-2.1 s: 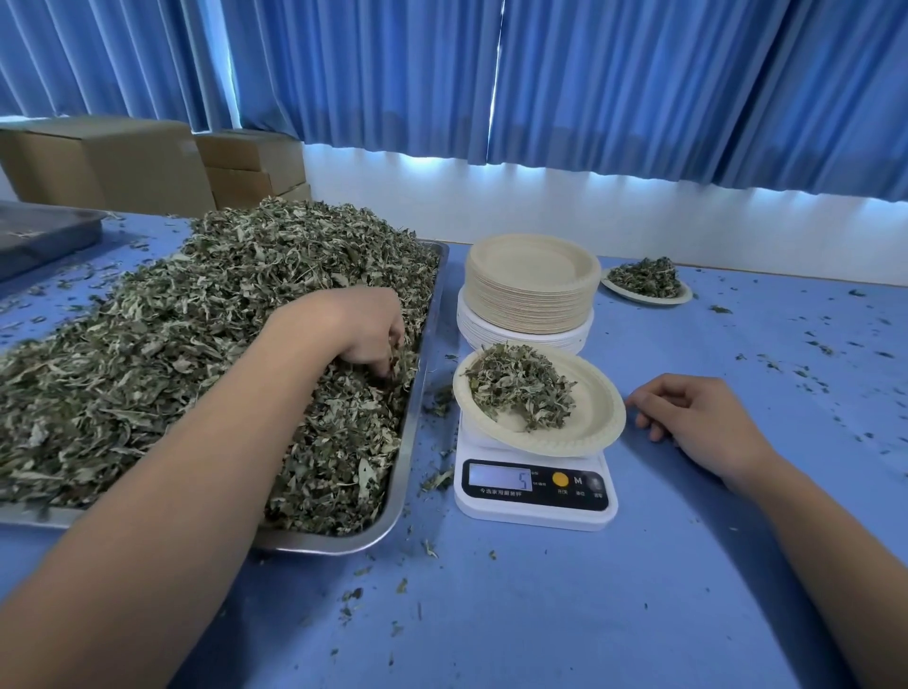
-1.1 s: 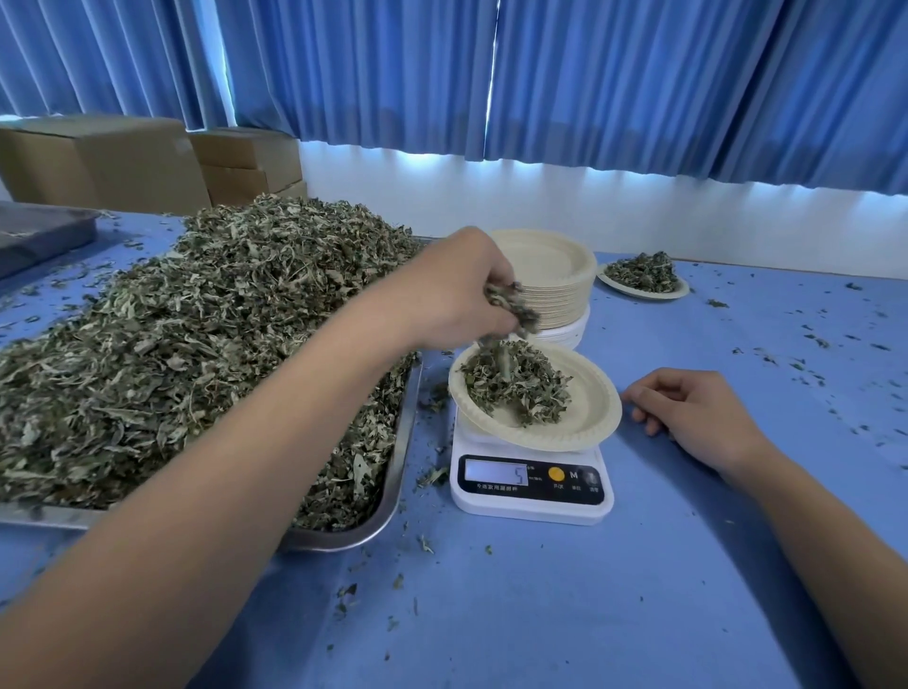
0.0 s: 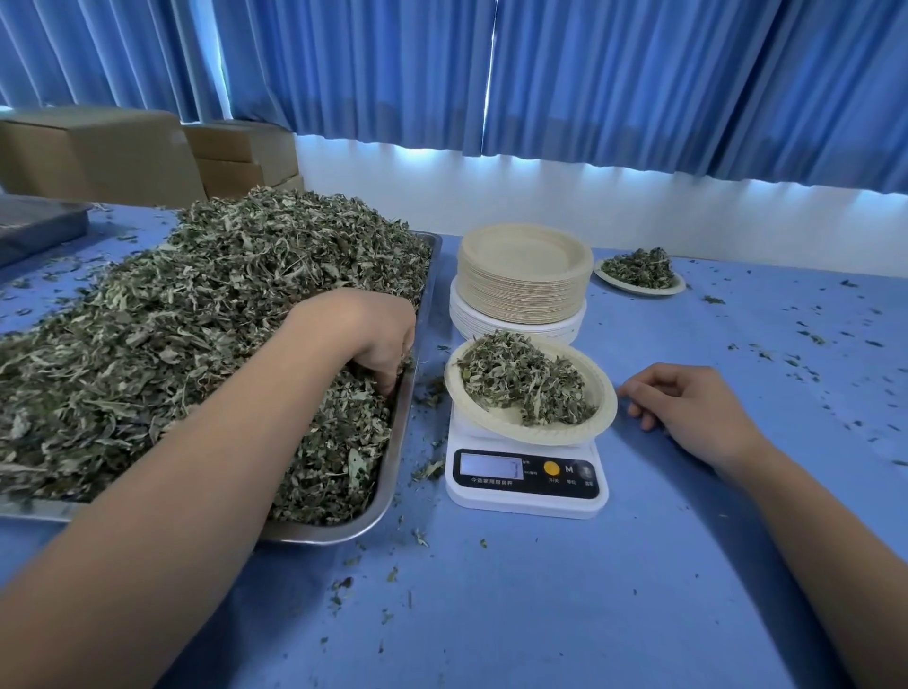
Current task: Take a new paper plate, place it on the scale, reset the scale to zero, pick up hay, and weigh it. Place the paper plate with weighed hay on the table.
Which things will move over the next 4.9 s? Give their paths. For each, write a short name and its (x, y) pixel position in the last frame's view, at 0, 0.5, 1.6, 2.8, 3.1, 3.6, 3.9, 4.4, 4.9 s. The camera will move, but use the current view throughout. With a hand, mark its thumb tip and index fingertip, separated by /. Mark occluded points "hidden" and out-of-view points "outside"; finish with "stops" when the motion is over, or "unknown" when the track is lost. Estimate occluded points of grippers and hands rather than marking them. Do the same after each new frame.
beige paper plate: (531, 388) (531, 388) (695, 322) (682, 325) stops
beige paper plate: (526, 253) (526, 253) (526, 253) (527, 247) (528, 246) (533, 239) (540, 237) (539, 344) (522, 384)
left hand: (392, 396)/(398, 354) (452, 315)/(447, 328) (647, 329)/(643, 326) (517, 268)/(522, 270) (516, 272)/(522, 271) (528, 257)/(532, 249) (524, 244)/(538, 243) (524, 401)/(547, 388) (478, 336)/(487, 344)
right hand: (627, 386)/(624, 402) (622, 361)/(616, 389) (708, 354)/(739, 361) (542, 275)/(532, 280) (542, 273)/(535, 282) (549, 247)/(542, 258) (565, 238)/(556, 249) (570, 400)/(564, 393) (591, 378)/(578, 381)

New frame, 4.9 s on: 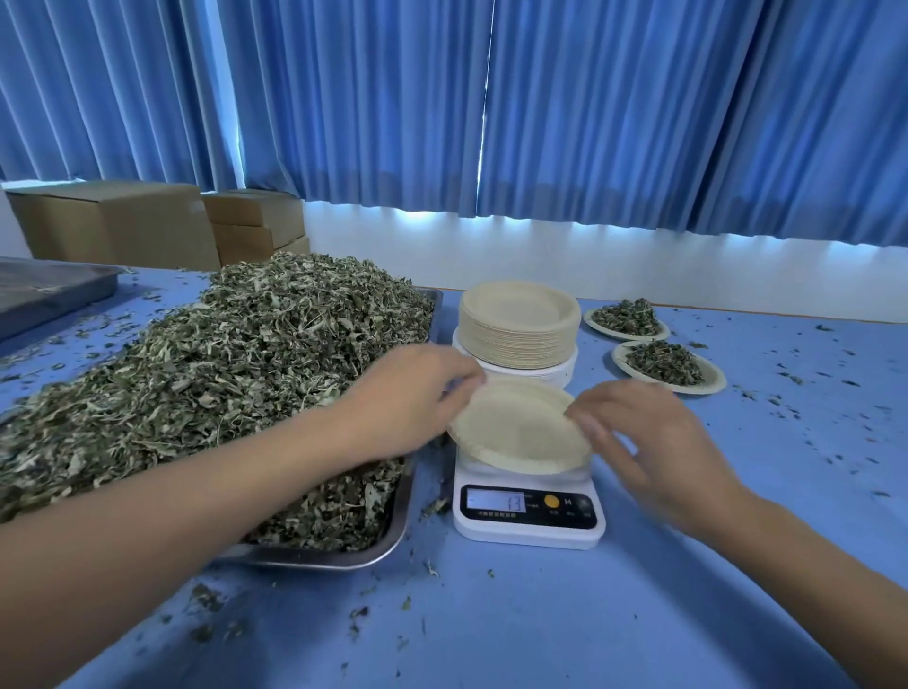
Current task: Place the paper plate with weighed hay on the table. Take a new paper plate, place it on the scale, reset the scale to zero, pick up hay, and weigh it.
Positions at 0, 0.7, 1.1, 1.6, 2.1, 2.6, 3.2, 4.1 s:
left hand: (480, 379)/(488, 387) (393, 439)/(401, 403) (388, 398)/(410, 374) (398, 416)/(429, 437) (389, 426)/(461, 451) (395, 415)/(440, 426) (373, 412)/(396, 398) (483, 371)/(499, 355)
right hand: (582, 414)/(571, 419) (628, 410)/(618, 436) (629, 410)/(621, 435) (597, 439)/(597, 472) (603, 464)/(586, 478) (599, 473)/(593, 497) (619, 485)/(618, 505) (626, 436)/(617, 450)

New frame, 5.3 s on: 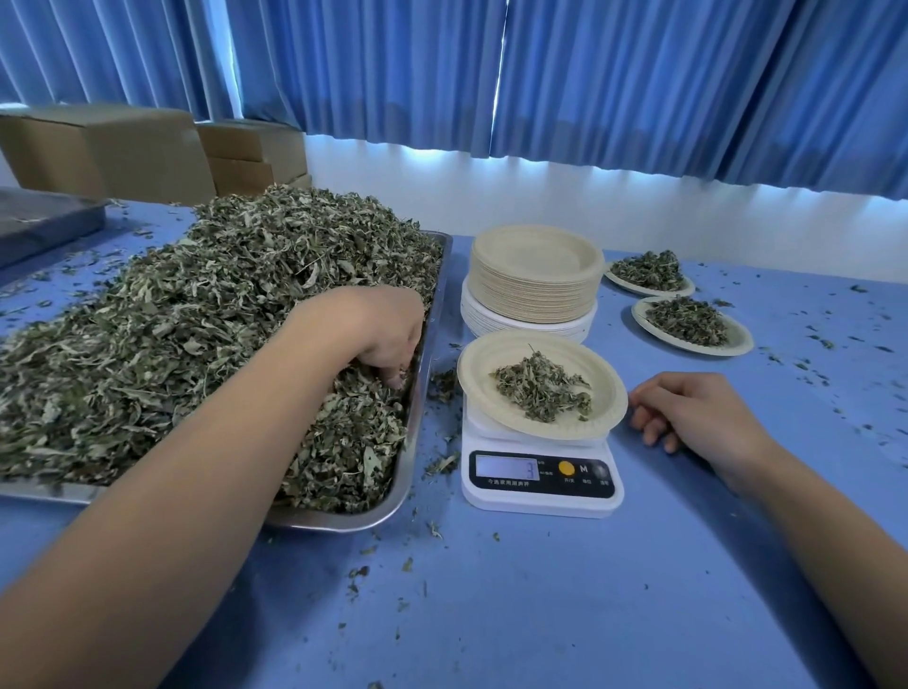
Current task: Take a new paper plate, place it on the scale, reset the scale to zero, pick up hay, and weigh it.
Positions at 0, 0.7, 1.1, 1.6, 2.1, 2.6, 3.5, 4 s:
bunch of hay: hidden (426, 315) (518, 354) (508, 370) hidden hidden hidden hidden
bunch of hay: hidden hidden hidden hidden hidden hidden (569, 336) (565, 370)
left hand: (398, 388)/(394, 368) (426, 325)/(424, 308) (534, 347)/(527, 331) (387, 389)/(390, 348) (405, 341)/(402, 309) (393, 313)/(411, 300) (575, 343)/(578, 323) (428, 299)/(441, 307)

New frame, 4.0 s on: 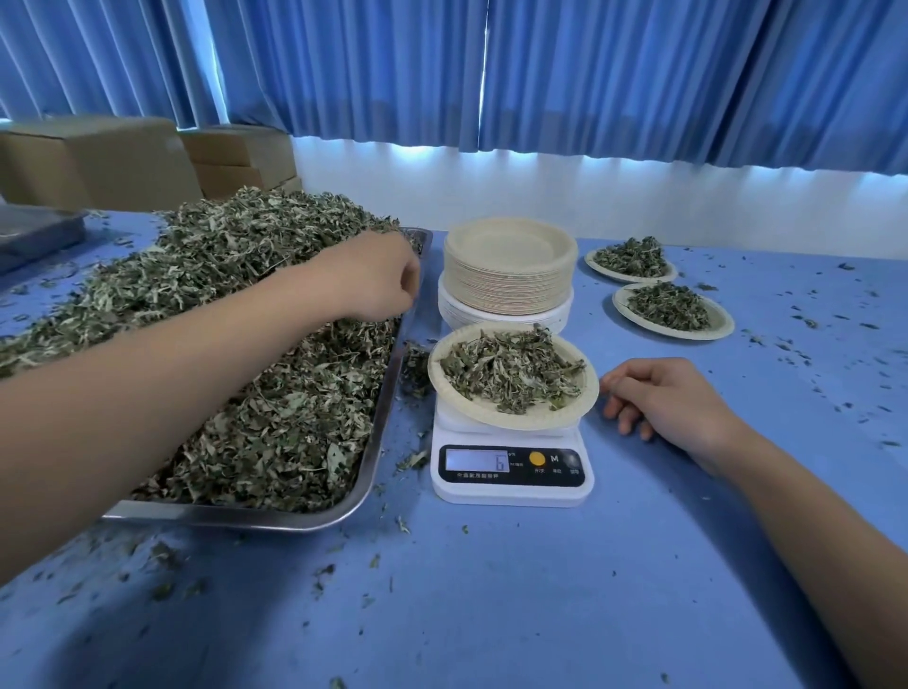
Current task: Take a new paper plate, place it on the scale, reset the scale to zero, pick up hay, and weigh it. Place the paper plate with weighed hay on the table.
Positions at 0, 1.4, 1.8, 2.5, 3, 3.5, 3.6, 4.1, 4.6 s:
beige paper plate: (514, 375) (514, 375) (514, 375) (642, 370) (727, 388) (737, 386) stops
left hand: (398, 295)/(411, 302) (369, 363)/(362, 369) (410, 312)/(407, 332) (553, 356)/(553, 368) (655, 371)/(653, 365) (646, 327)/(648, 335) (626, 303)/(634, 308) (491, 258)/(498, 253) (496, 264)/(500, 265)
right hand: (612, 381)/(601, 398) (612, 382)/(599, 399) (611, 363)/(599, 390) (702, 358)/(708, 384) (791, 380)/(812, 400) (807, 303)/(783, 319) (702, 284)/(689, 301) (515, 253)/(512, 254) (514, 261)/(509, 265)

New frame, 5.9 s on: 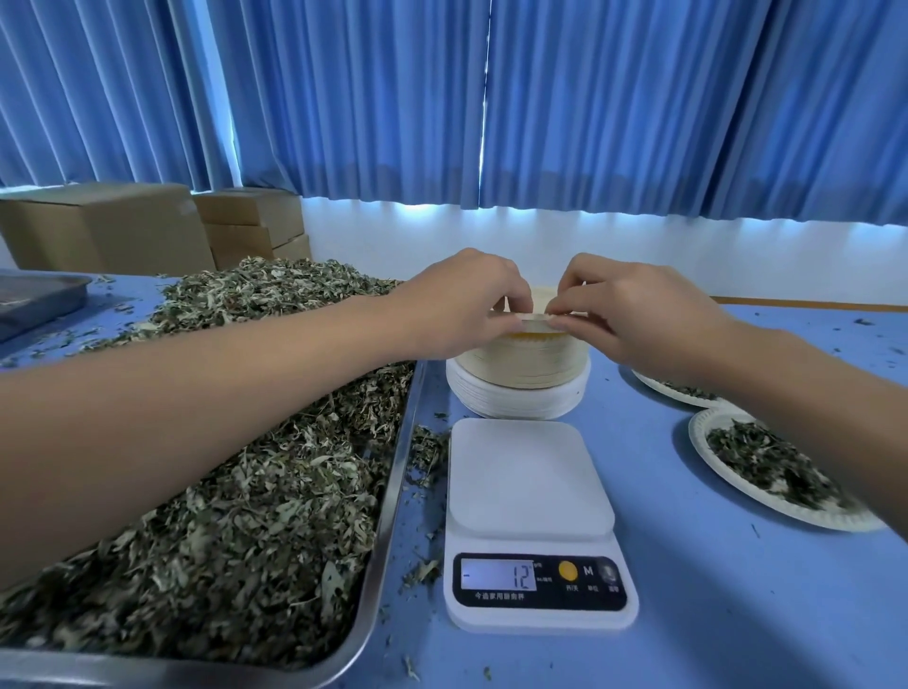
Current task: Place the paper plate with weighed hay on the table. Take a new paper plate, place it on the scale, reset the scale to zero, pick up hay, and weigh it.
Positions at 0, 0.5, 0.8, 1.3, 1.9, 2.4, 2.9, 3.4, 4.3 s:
beige paper plate: (538, 304) (547, 429) (527, 477) (528, 470) stops
bunch of hay: hidden hidden hidden hidden hidden hidden (505, 392) (528, 455) (528, 455)
left hand: (526, 319)/(524, 319) (531, 502)/(543, 479) (523, 544)/(522, 516) (373, 465)/(367, 475) (345, 457)/(363, 444) (362, 392)/(383, 365) (515, 416)/(525, 389) (382, 395)/(393, 367) (371, 423)/(394, 405)
right hand: (556, 317)/(555, 320) (580, 505)/(567, 488) (574, 544)/(554, 522) (640, 429)/(634, 473) (636, 444)/(646, 489) (637, 444)/(638, 487) stops

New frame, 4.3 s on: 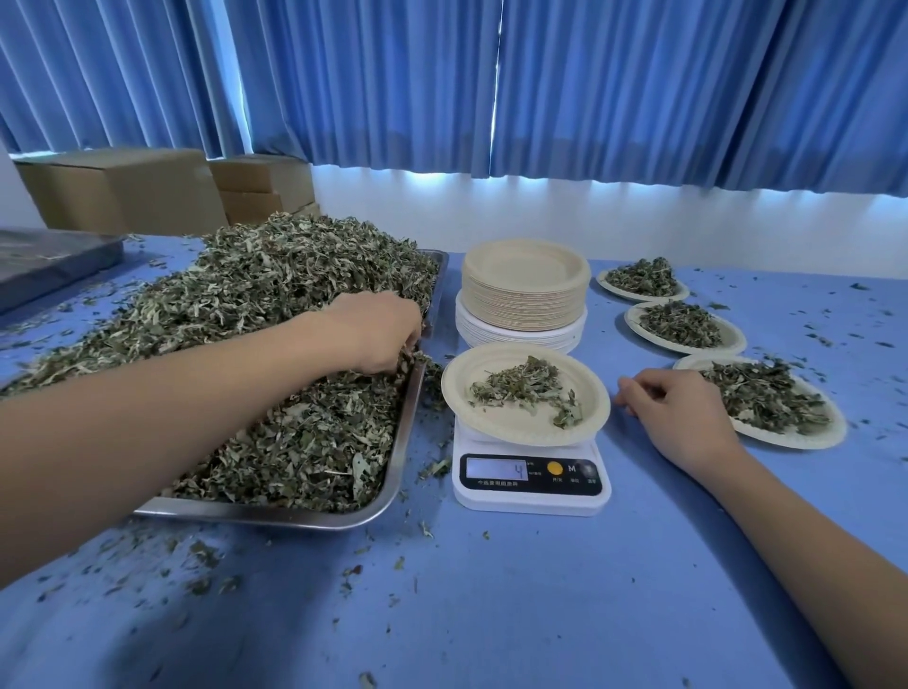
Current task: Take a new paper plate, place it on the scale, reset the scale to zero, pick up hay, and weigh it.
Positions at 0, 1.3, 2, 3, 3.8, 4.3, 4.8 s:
bunch of hay: (409, 355) (498, 374) hidden hidden hidden hidden hidden
bunch of hay: hidden hidden hidden hidden (400, 328) (462, 287) (549, 374)
left hand: (391, 356)/(410, 342) (529, 340)/(530, 326) (379, 364)/(382, 348) (399, 324)/(403, 315) (403, 345)/(404, 313) (461, 302)/(450, 293) (525, 345)/(541, 314)

